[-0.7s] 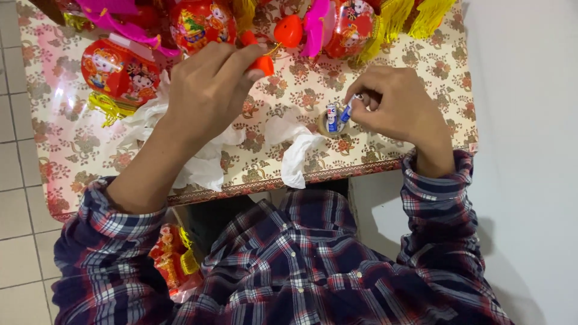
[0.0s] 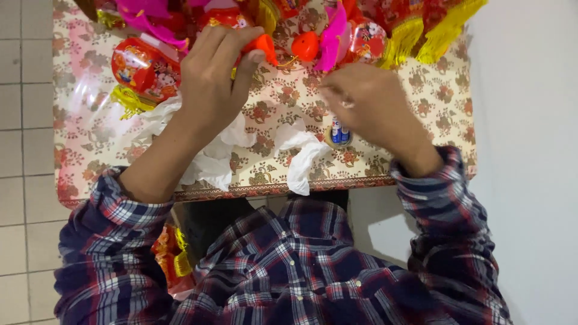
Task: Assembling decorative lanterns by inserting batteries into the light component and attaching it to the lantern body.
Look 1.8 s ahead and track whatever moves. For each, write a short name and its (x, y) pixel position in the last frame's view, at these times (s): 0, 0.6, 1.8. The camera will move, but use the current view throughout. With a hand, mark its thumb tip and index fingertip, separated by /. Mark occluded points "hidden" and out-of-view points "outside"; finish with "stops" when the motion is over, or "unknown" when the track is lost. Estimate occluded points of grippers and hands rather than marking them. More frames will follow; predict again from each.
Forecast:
red plastic lantern light handle: (257, 45) (260, 58) (271, 76)
left hand: (258, 51)/(258, 34) (271, 61)/(265, 46) (285, 88)/(276, 63)
right hand: (320, 90)/(319, 88) (282, 79)/(287, 69) (297, 77)/(296, 67)

